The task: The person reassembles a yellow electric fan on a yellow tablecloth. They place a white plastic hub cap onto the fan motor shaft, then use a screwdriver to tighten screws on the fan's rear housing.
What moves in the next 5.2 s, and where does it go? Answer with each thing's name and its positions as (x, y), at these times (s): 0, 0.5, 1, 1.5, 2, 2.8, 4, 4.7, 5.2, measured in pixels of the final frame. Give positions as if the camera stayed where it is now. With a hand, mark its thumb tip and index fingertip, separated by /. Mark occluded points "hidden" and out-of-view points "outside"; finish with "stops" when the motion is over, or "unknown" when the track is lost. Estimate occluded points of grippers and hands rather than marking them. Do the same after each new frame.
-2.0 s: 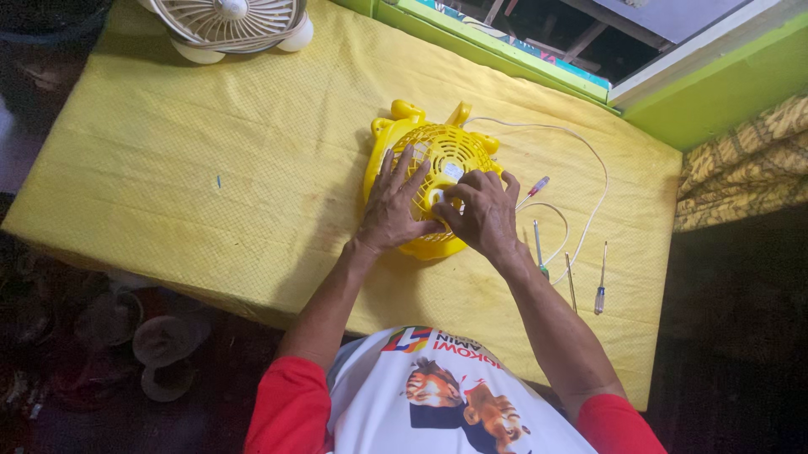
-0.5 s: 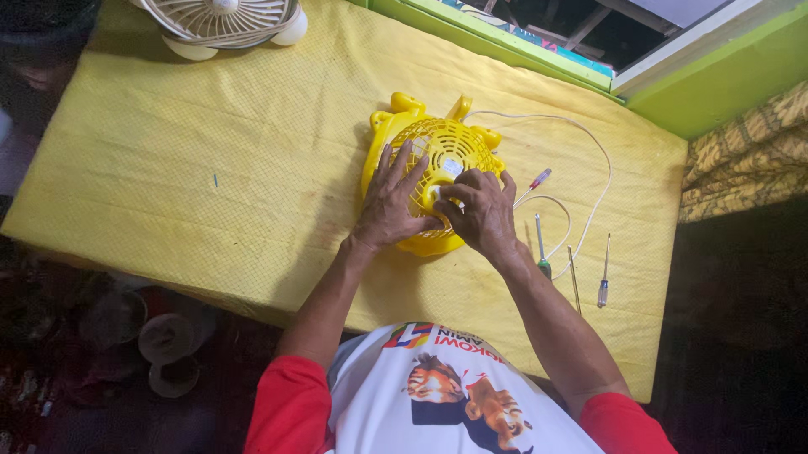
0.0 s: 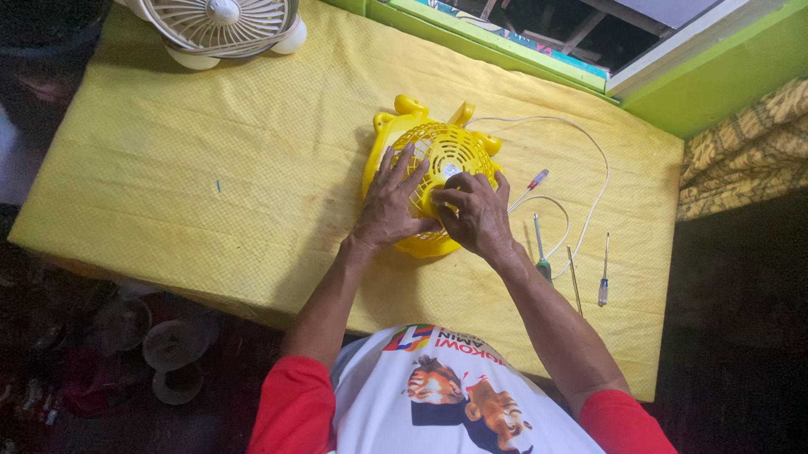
yellow electric fan: (433, 179) (426, 179) (425, 179) (428, 170) (418, 170) (404, 187) (407, 180) (415, 175) (413, 186)
left hand: (440, 231)/(425, 161) (438, 225)/(434, 177) (436, 205)/(434, 187) (418, 196)/(411, 166) (388, 202)/(361, 182) (363, 204)/(346, 188) (364, 210)/(351, 184) (391, 232)/(361, 207) (376, 237)/(360, 203)
right hand: (439, 212)/(436, 200) (472, 196)/(474, 179) (472, 225)/(479, 196) (517, 219)/(516, 206) (513, 219)/(509, 207) (492, 221)/(488, 211) (462, 233)/(459, 222) (451, 231)/(445, 225) (475, 239)/(473, 236)

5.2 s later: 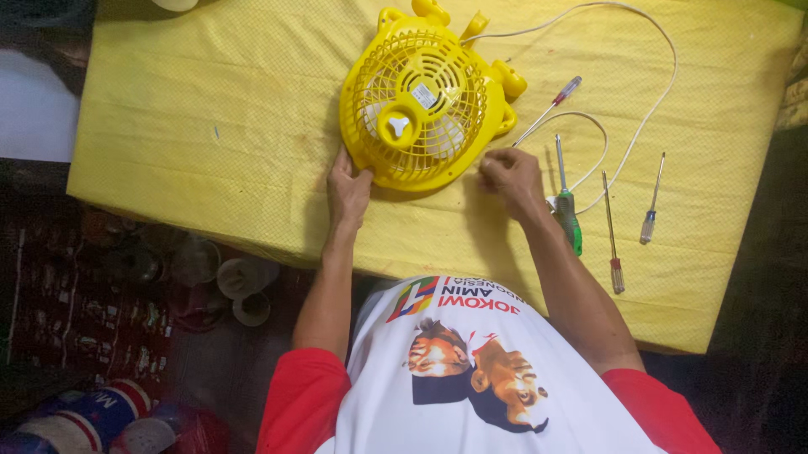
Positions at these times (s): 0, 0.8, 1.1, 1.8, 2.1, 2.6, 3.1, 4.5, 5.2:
yellow electric fan: (423, 105) (422, 113) (419, 111) (419, 99) (415, 90) stops
short screwdriver with clear red handle: (553, 105) (553, 105) (553, 105) (553, 105) (553, 105) (575, 84) (573, 77) (595, 98) (496, 168)
left hand: (371, 169)/(353, 133) (377, 170)/(347, 142) (369, 174)/(342, 151) (455, 191)/(458, 178) (499, 175)/(503, 161) (518, 84)/(527, 68) (499, 52)/(499, 53) (483, 185)/(488, 183) (427, 185)/(425, 173)
right hand: (486, 163)/(486, 159) (511, 147)/(511, 134) (516, 141)/(516, 130) (585, 128)/(584, 122) (582, 133)/(583, 127) (576, 87)/(575, 84) (571, 76)/(575, 65) (601, 100)/(606, 87) (526, 164)/(532, 151)

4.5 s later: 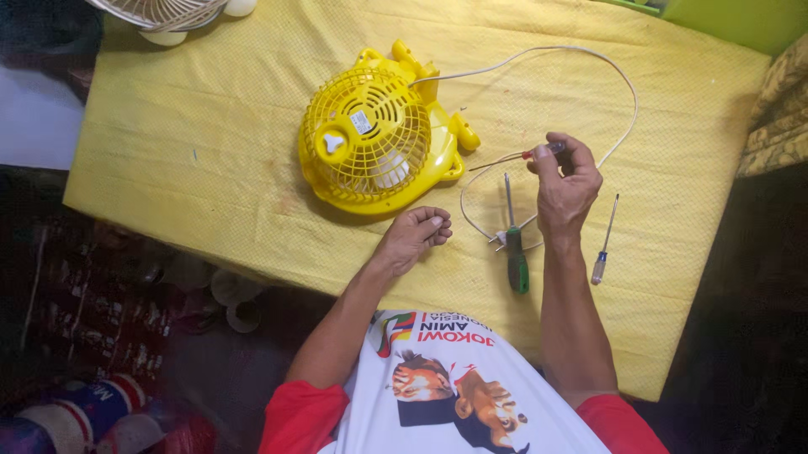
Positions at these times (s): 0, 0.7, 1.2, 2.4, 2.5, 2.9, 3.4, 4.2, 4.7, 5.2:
short screwdriver with clear red handle: (523, 155) (423, 221) (423, 219) (451, 211) (452, 211) (453, 210) (420, 213) (408, 216) stops
left hand: (440, 220)/(446, 218) (384, 219)/(383, 207) (383, 219)/(382, 211) (397, 221)/(392, 212) (396, 221)/(391, 211) (394, 226)/(385, 209) (388, 228)/(384, 232) (377, 207)/(386, 206) (377, 206)/(385, 209) (380, 207)/(392, 211)
right hand: (542, 150)/(549, 137) (461, 213)/(468, 199) (457, 211)/(464, 197) (474, 207)/(478, 195) (475, 207)/(480, 195) (473, 206)/(479, 195) (434, 217)/(442, 201) (422, 221)/(424, 203) (426, 219)/(429, 203) (422, 220)/(422, 204)

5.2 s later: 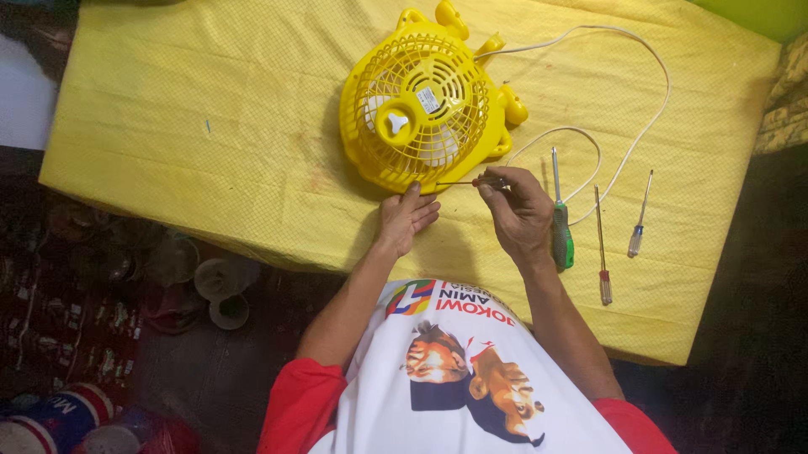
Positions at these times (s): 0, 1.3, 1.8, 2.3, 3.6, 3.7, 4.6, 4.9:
yellow electric fan: (423, 106) (430, 101) (449, 96) (441, 95) (425, 97) stops
short screwdriver with clear red handle: (475, 183) (510, 188) (501, 199) (475, 216) stops
green-handled screwdriver: (561, 214) (561, 214) (561, 214) (569, 189) (508, 169) (498, 174) (513, 170) (524, 166)
left hand: (416, 185)/(421, 190) (405, 135)/(377, 114) (422, 122)/(376, 76) (420, 120)/(372, 80) (414, 112)/(366, 72) (414, 112)/(365, 72) (420, 119)/(372, 76) (420, 119)/(371, 76)
right hand: (484, 189)/(487, 172) (520, 182)/(522, 174) (513, 202)/(522, 197) (554, 210)/(572, 183) (495, 172)/(507, 156) (487, 181)/(500, 162) (503, 178)/(513, 159) (513, 170)/(550, 132)

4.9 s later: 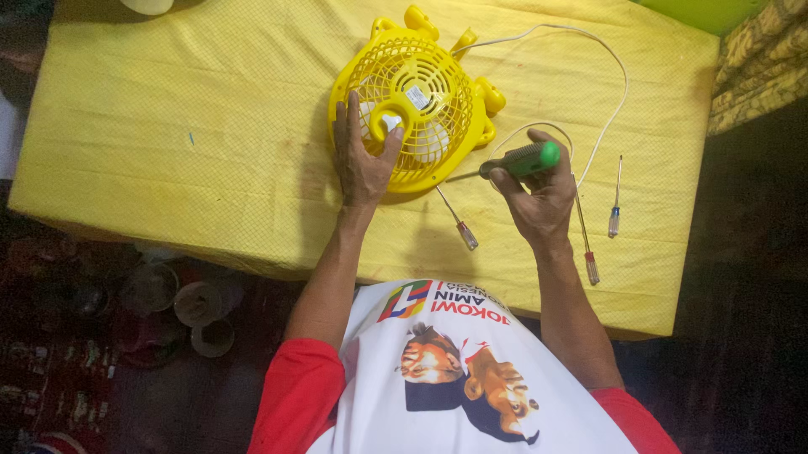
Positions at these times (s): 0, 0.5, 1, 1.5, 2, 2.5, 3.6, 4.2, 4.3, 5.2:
green-handled screwdriver: (508, 165) (518, 153) (476, 146) (472, 142) (462, 147) (465, 147) (492, 137) stops
left hand: (401, 132)/(351, 92) (401, 136)/(392, 106) (401, 141)/(421, 134) (403, 142)/(421, 134) (403, 142)/(421, 134) (403, 142)/(421, 134) (399, 143)/(419, 134) (399, 145)/(419, 134) (400, 144)/(420, 135) (403, 150)/(422, 142)
right hand: (493, 175)/(525, 137) (505, 165)/(567, 115) (465, 174)/(508, 128) (462, 172)/(502, 128) (459, 180)/(495, 137) (461, 177)/(497, 137) (460, 174)/(481, 132) (469, 172)/(474, 126) (463, 169)/(469, 132) (469, 171)/(472, 129)

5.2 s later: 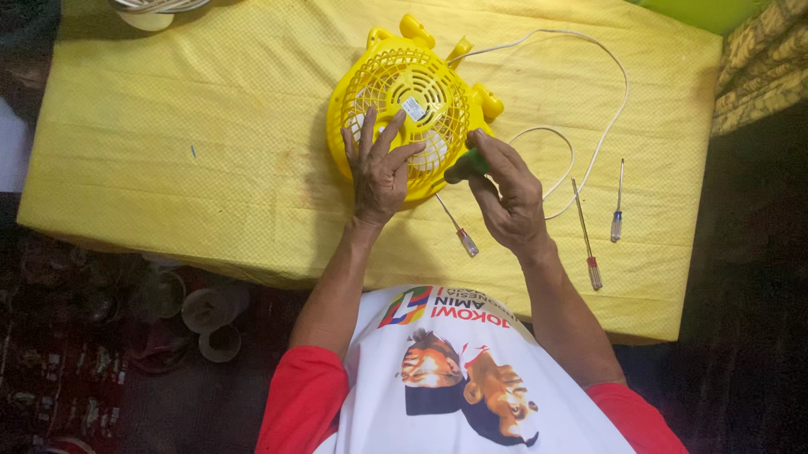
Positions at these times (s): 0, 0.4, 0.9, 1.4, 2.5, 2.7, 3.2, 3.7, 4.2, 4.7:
right hand: (468, 178)/(469, 137) (469, 181)/(472, 136) (469, 180)/(477, 138) (457, 177)/(465, 136) (449, 179)/(461, 140) (474, 180)/(473, 136) (471, 183)/(465, 137) (462, 183)/(472, 128) stops

